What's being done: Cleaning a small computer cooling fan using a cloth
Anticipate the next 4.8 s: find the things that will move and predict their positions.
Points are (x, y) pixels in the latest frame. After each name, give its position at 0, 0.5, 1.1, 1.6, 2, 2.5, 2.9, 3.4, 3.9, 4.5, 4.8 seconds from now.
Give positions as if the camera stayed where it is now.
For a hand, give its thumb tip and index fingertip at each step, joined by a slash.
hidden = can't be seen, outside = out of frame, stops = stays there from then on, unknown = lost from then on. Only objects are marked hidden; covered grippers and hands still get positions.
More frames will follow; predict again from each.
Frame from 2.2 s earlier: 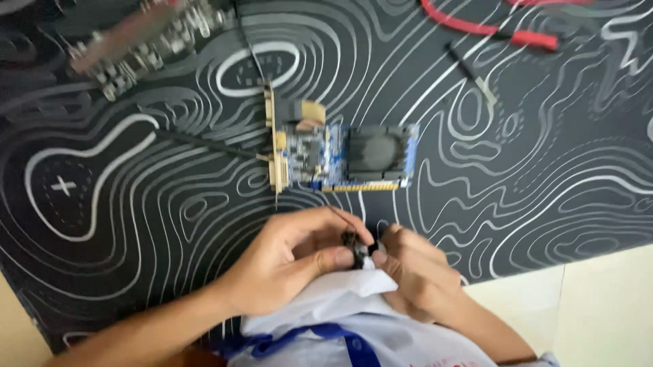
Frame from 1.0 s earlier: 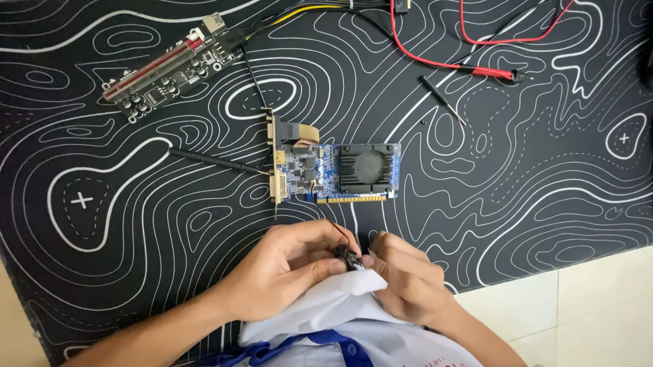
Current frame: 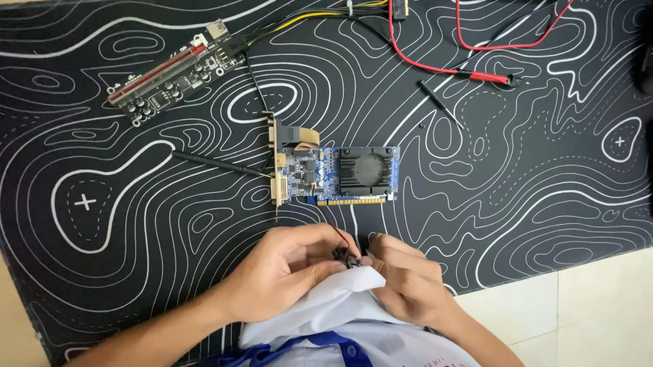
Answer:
small black cooling fan: (346, 257) (343, 256) (343, 253) (344, 253) (342, 256) (342, 253) (309, 225) (316, 222) (308, 221) (308, 226) (307, 230)
small black flat-tip screwdriver: hidden hidden hidden hidden hidden hidden (425, 257) (445, 296) (351, 292) (382, 279) (370, 277)
left hand: (344, 264)/(357, 251) (342, 264)/(354, 256) (339, 263)/(352, 253) (341, 267)/(353, 253) (339, 264)/(351, 252) (338, 263)/(350, 247) (308, 228)/(319, 218) (322, 230)/(329, 216) (310, 227)/(317, 211) (303, 229)/(321, 227) (299, 229)/(321, 229)
right hand: (372, 278)/(375, 276) (367, 275)/(379, 280) (368, 274)/(381, 279) (369, 278)/(380, 280) (366, 271)/(384, 282) (364, 270)/(379, 280) (396, 245)/(387, 230) (416, 284)/(431, 243) (324, 291)/(318, 284) (352, 290)/(350, 263) (343, 277)/(335, 268)

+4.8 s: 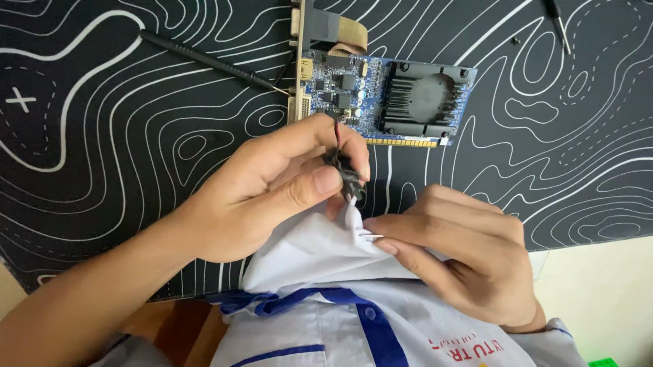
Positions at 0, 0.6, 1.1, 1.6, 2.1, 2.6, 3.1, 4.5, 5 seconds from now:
small black cooling fan: (346, 176) (339, 172) (391, 204) (381, 211) (392, 214) (386, 215) (378, 226) (374, 207) (375, 200)
small black flat-tip screwdriver: (421, 248) (468, 234) (577, 251) (506, 239) (516, 229) (568, 237) (487, 200) (463, 211) (467, 216)
left hand: (338, 177)/(365, 176) (333, 179)/(365, 166) (395, 204)/(414, 207) (373, 211)/(399, 206) (386, 214)/(406, 212) (381, 212)/(404, 205) (376, 228)/(399, 222) (379, 212)/(402, 206) (377, 205)/(395, 192)
right hand: (384, 242)/(372, 227) (430, 217)/(424, 210) (536, 213)/(525, 210) (456, 252)/(430, 244) (477, 223)/(476, 214) (559, 232)/(534, 226) (427, 197)/(439, 181) (429, 203)/(428, 183) (426, 209)/(436, 198)

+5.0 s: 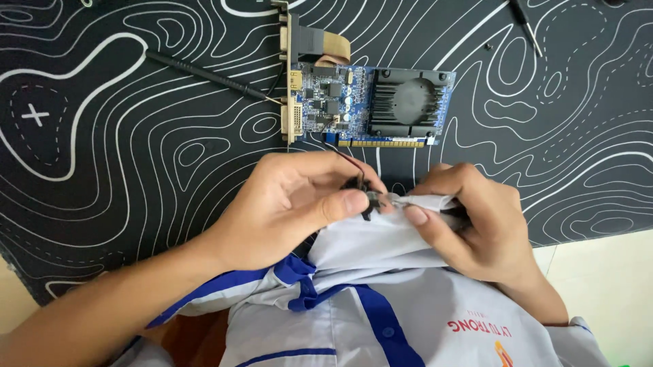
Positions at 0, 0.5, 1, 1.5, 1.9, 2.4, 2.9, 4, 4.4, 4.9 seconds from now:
small black cooling fan: (363, 198) (363, 197) (368, 206) (366, 214) (369, 212) (371, 214) (374, 214) (373, 211) (374, 210) (370, 192)
small black flat-tip screwdriver: (454, 213) (431, 223) hidden hidden hidden hidden hidden hidden hidden hidden
left hand: (365, 202)/(382, 191) (364, 203)/(379, 184) (368, 211)/(381, 186) (368, 212)/(384, 199) (369, 212)/(384, 196) (371, 215)/(386, 206) (373, 214)/(387, 208) (375, 212)/(389, 201) (374, 208)/(387, 200) (371, 196)/(375, 176)
right hand: (416, 208)/(425, 197) (401, 215)/(408, 204) (401, 220)/(390, 205) (401, 230)/(389, 214) (398, 237)/(396, 223) (401, 244)/(395, 222) (393, 235)/(394, 226) (394, 240)/(395, 227) (396, 242)/(395, 227) (410, 231)/(412, 214)

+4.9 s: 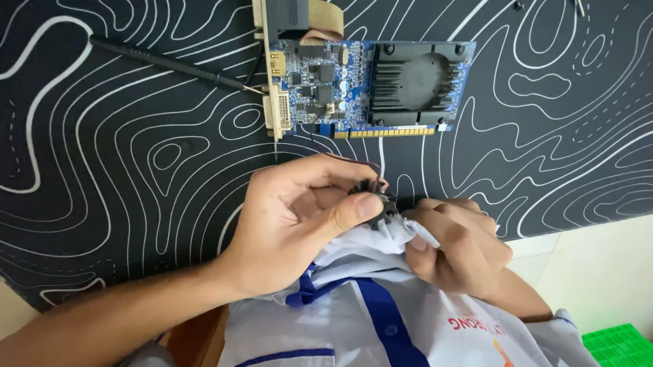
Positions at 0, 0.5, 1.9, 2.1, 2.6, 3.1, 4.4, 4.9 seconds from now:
left hand: (375, 207)/(380, 182) (380, 207)/(377, 190) (369, 195)/(365, 177) (372, 196)/(367, 178) (378, 201)/(374, 183) (379, 203)/(373, 190) (381, 206)/(374, 183) (379, 205)/(375, 183)
right hand: (419, 236)/(421, 215) (407, 219)/(410, 210) (391, 219)/(406, 209) (392, 218)/(407, 210) (395, 215)/(410, 215) stops

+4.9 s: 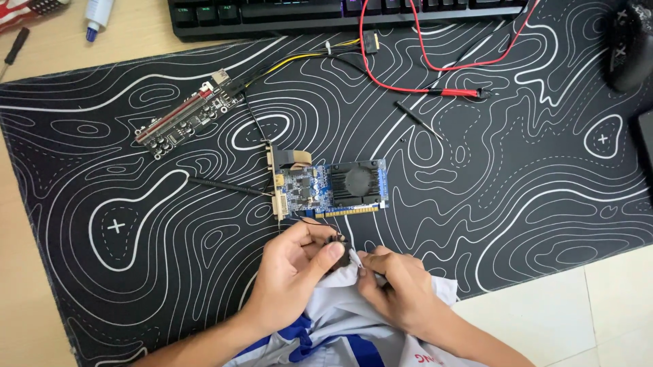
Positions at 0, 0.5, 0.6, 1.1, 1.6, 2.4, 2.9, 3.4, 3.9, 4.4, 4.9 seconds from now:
small black cooling fan: (338, 252) (338, 253) (339, 253) (340, 248) (339, 250) (331, 243) stops
right hand: (365, 268)/(368, 265) (364, 267)/(369, 263) (366, 267)/(368, 264) (366, 266)/(370, 263) (364, 267)/(367, 264) (367, 279)/(363, 266) (369, 284)/(365, 271) (365, 287)/(363, 269) (364, 283)/(361, 272) (375, 293)/(388, 287) (367, 270)/(370, 279)

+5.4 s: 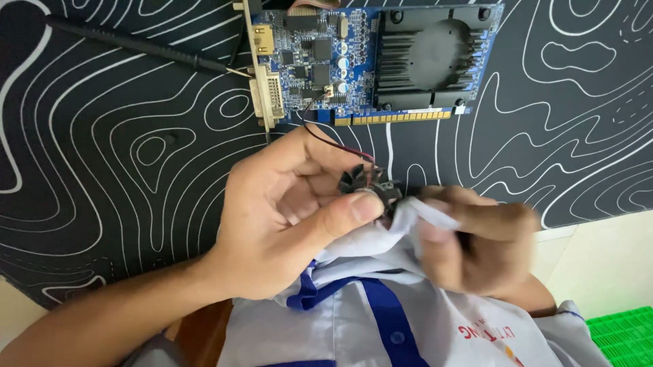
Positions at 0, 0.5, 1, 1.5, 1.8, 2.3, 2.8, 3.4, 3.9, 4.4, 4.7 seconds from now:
small black cooling fan: (370, 191) (380, 254) (381, 235) (379, 220) (376, 208) (369, 182) (377, 187) (380, 198) (371, 184) (372, 189) (373, 189)
left hand: (371, 209)/(363, 175) (383, 274)/(381, 234) (383, 258)/(388, 224) (381, 240)/(392, 208) (378, 229)/(388, 194) (373, 201)/(371, 165) (381, 208)/(370, 182) (387, 215)/(382, 189) (378, 195)/(367, 173) (380, 206)/(369, 186) (384, 206)/(374, 188)
right hand: (428, 221)/(436, 232) (484, 277)/(495, 290) (482, 321)/(493, 309) (498, 294)/(508, 280) (561, 244)/(461, 250) (448, 278)/(463, 223) (415, 226)/(420, 206) (431, 216)/(437, 189) (409, 221)/(433, 205) (407, 217)/(435, 210) (407, 217)/(438, 212)

